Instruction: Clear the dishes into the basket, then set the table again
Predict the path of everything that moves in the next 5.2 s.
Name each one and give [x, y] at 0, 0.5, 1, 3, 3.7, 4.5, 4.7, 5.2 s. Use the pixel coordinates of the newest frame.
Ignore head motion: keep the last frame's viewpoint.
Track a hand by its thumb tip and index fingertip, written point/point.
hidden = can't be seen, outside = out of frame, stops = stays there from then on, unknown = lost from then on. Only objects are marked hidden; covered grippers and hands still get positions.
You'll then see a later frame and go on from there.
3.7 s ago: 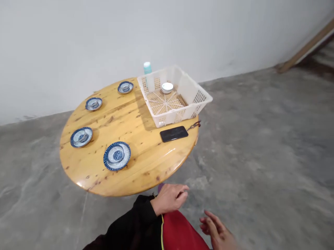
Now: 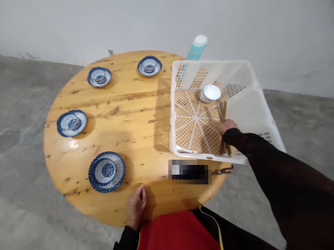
bundle of brown wooden chopsticks: [223, 126] [210, 170] outside [219, 126] [200, 128] stops
left hand: [143, 190]/[145, 188] [145, 192]/[147, 189] [139, 215]/[143, 213] [143, 186]/[141, 176] stops

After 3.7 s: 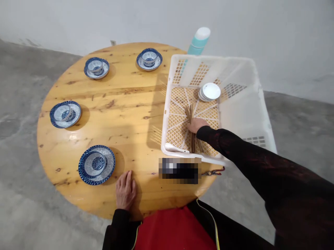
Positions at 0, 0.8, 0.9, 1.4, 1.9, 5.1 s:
bundle of brown wooden chopsticks: [192, 128] [191, 132] [191, 131] [190, 130] [185, 128] [185, 128]
stack of small white dishes: [210, 93] [210, 93] [210, 93] [210, 93] [210, 93] [178, 151]
left hand: [132, 181]/[131, 171] [132, 180]/[131, 171] [132, 180]/[131, 171] [132, 180]/[131, 171] [131, 180]/[131, 169] [169, 165]/[168, 146]
right hand: [188, 125]/[192, 125] [184, 128]/[194, 125] [184, 128]/[195, 125] [185, 126]/[196, 125] [210, 97]/[211, 99] [177, 155]/[175, 134]

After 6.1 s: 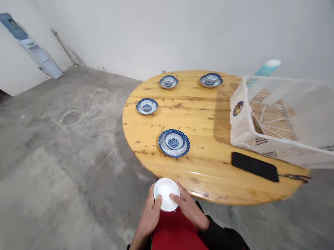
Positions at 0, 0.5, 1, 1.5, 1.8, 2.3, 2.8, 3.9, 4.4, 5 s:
stack of small white dishes: [166, 194] [157, 150] [176, 117] [184, 110] [186, 108] [188, 106] [188, 107] [190, 104] stops
small white dish: hidden hidden hidden hidden hidden hidden [189, 107] [197, 105] [208, 148] [203, 159]
left hand: [161, 193]/[157, 184] [153, 147]/[152, 146] [171, 114]/[174, 115] [179, 108]/[181, 109] [181, 106]/[183, 108] [183, 103]/[184, 105] [182, 100]/[184, 102] [188, 100]/[193, 97] [194, 139]/[197, 144] [163, 146]/[166, 150]

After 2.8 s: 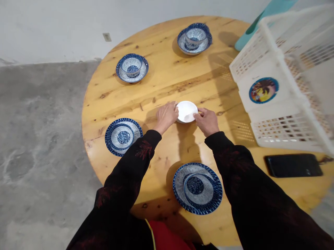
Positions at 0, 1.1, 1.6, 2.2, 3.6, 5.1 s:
small white dish: [186, 111] [215, 120] [264, 193] [246, 191] [239, 191] [239, 191]
left hand: [176, 108]/[177, 108] [200, 122]/[204, 110] [255, 210]/[256, 207] [200, 225]/[202, 218] [164, 224]/[166, 214] [104, 213]/[113, 200]
right hand: [193, 115]/[192, 111] [219, 126]/[221, 127] [261, 195]/[261, 195] [252, 198]/[253, 199] [201, 248]/[198, 243] [139, 226]/[139, 220]

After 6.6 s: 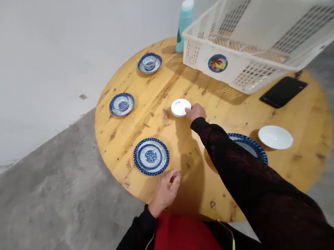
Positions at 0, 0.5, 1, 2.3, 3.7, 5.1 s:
small white dish: [181, 107] [187, 123] [196, 146] [183, 164] [185, 158] [187, 162]
left hand: [179, 176]/[182, 172] [169, 178]/[173, 174] [140, 170]/[142, 173] [138, 160]/[137, 165] [135, 162]/[137, 165] [135, 162]/[137, 164]

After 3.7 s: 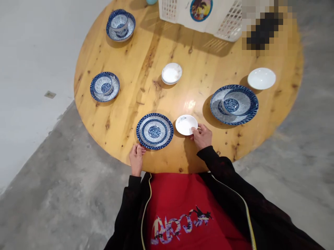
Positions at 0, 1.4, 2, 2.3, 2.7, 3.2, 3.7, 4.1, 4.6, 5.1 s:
left hand: [140, 144]/[142, 147] [140, 146]/[142, 147] [140, 146]/[142, 147] [140, 149]/[142, 149] [139, 168]/[142, 168] [151, 192]/[153, 190] [129, 188]/[132, 185] [92, 182]/[98, 180] [92, 161]/[97, 161] [89, 128]/[93, 131]
right hand: [192, 128]/[192, 126] [193, 132]/[194, 131] [192, 151]/[192, 151] [184, 163]/[185, 162] [186, 168]/[187, 164] [186, 179]/[184, 174] [160, 177]/[161, 173] [125, 176]/[129, 172] [113, 159]/[117, 158] [114, 136]/[117, 137]

